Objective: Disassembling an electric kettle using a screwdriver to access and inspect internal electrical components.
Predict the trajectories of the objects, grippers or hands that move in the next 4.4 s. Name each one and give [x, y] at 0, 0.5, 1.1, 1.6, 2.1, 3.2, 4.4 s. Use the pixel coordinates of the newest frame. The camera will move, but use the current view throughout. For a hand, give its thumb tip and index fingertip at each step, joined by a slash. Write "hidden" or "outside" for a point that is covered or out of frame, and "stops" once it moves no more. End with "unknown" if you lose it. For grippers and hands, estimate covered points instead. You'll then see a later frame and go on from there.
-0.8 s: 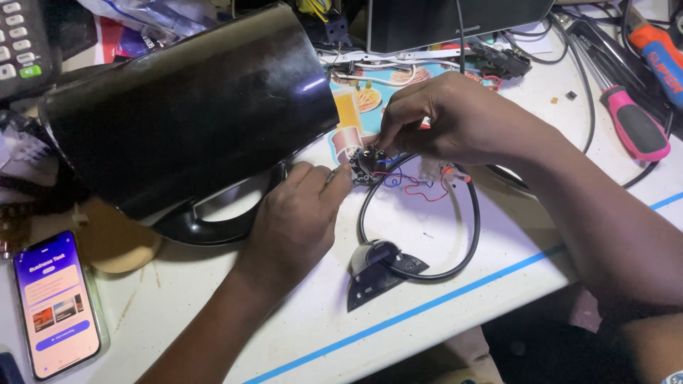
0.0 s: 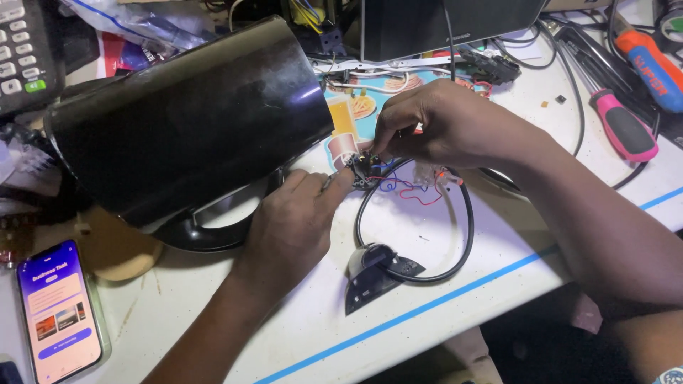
left hand: [319, 194]/[347, 174] [324, 194]/[346, 178] [323, 193]/[347, 174] [336, 196]/[341, 161] [335, 197]/[342, 161] [326, 191]/[347, 170] [332, 192]/[345, 169]

